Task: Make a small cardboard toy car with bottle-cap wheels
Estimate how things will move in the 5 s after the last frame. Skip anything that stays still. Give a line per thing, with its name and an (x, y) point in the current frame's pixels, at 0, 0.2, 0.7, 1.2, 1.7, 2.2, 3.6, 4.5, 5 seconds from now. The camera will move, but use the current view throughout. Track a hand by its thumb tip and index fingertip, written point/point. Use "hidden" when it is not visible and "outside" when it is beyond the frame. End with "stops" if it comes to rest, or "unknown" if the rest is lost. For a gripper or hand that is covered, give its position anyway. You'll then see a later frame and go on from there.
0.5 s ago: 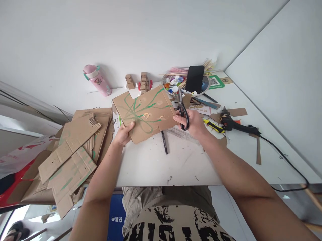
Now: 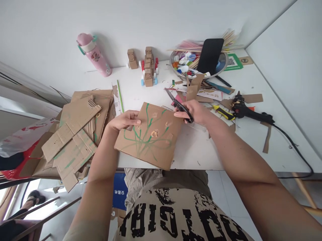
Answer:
cardboard sheet with green plant drawing: (150, 136) (146, 126) (139, 126) (150, 137) (151, 142) (154, 140) (159, 141) stops
black scissors: (181, 107) (185, 103) (174, 119) (212, 97) (179, 115) (188, 110) (187, 123) (186, 123) (189, 121)
clear plastic ruler: (196, 127) (196, 127) (196, 127) (196, 127) (196, 127) (178, 116) (161, 119) (163, 119) (165, 119)
left hand: (142, 126)/(144, 119) (133, 118)/(129, 114) (125, 112)/(121, 109) (143, 133)/(140, 125) (144, 133)/(132, 132) (147, 127)/(137, 129) (162, 135)/(162, 119) (167, 139)/(167, 120) (167, 138)/(166, 120)
right hand: (166, 117)/(176, 114) (167, 113)/(182, 111) (174, 122)/(175, 122) (209, 107)/(211, 104) (185, 118)/(184, 119) (186, 116)/(191, 114) (188, 124)/(182, 125) (185, 123)/(178, 122) (187, 123)/(184, 123)

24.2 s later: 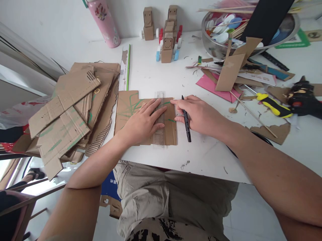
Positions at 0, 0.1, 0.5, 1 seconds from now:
left hand: (161, 123)/(166, 109) (160, 123)/(166, 108) (165, 128)/(164, 98) (163, 131)/(165, 96)

